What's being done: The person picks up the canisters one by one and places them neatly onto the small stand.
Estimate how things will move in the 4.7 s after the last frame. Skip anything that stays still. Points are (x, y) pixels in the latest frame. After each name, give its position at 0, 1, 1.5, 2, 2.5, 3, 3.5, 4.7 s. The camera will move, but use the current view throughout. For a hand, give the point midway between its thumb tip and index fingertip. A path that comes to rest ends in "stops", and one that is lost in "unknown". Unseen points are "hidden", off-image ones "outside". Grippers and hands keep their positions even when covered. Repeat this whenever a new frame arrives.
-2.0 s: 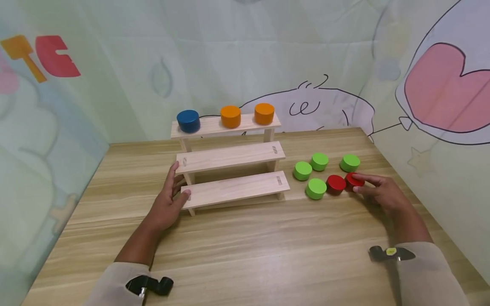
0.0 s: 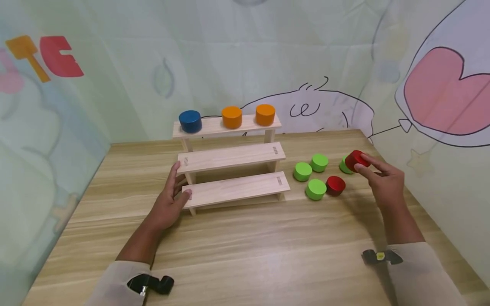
red round canister: (356, 162) (301, 139) (283, 139) (273, 142) (270, 144) stops
right hand: (346, 160) (294, 137) (274, 136) (261, 140) (259, 143) (259, 144) (262, 144) (309, 157)

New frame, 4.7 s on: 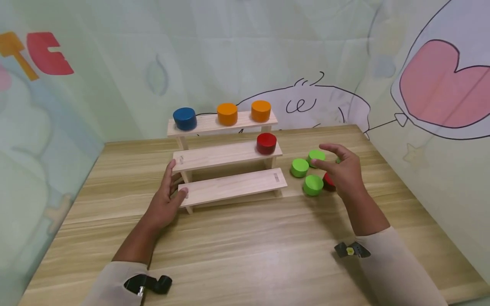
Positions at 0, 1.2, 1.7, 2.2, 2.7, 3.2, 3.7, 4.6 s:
red round canister: (329, 181) (329, 181) (329, 181) (329, 181) (332, 179) (333, 179) (333, 179) (344, 157)
right hand: (306, 153) (319, 170) (320, 178) (320, 181) (319, 181) (319, 181) (320, 180) (329, 157)

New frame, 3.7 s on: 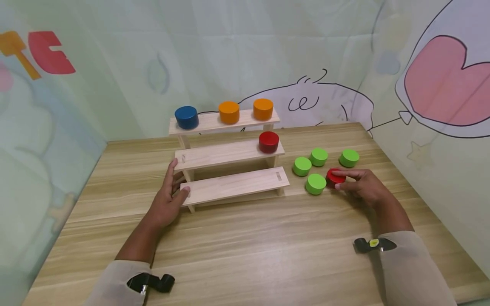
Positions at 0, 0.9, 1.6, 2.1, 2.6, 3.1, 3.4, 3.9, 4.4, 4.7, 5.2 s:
red round canister: (336, 178) (348, 156) (343, 148) (330, 136) (295, 130) (265, 131) (253, 135) (240, 143) (237, 147) stops
right hand: (322, 178) (332, 156) (331, 148) (321, 136) (287, 128) (255, 129) (242, 134) (227, 140) (223, 145) stops

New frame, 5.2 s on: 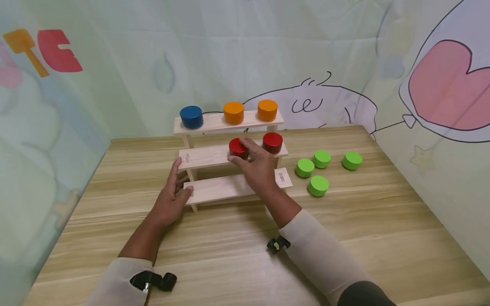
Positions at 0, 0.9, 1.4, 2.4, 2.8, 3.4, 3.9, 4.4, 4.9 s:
right hand: (227, 147) (244, 142) (270, 143) (311, 159) (313, 169) (307, 182) stops

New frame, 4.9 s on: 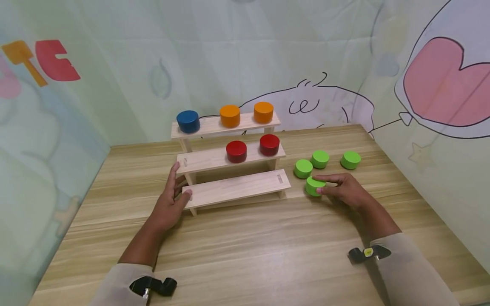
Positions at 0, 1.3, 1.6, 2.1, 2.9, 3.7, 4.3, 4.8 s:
green round canister: (315, 186) (316, 171) (316, 168) (298, 162) (237, 156) (201, 161) (194, 157) (193, 159)
right hand: (305, 183) (306, 170) (306, 168) (288, 164) (228, 158) (188, 160) (181, 155) (180, 157)

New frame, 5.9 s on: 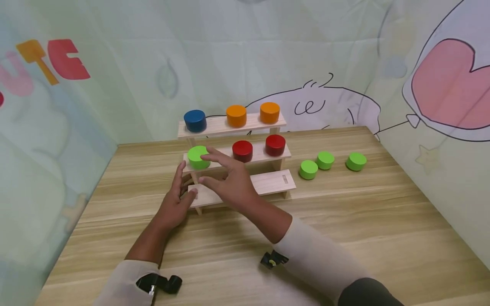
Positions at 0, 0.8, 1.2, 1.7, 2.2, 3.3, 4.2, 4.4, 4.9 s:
right hand: (192, 166) (228, 174) (260, 173) (299, 166) (320, 152) (352, 153) (348, 160) stops

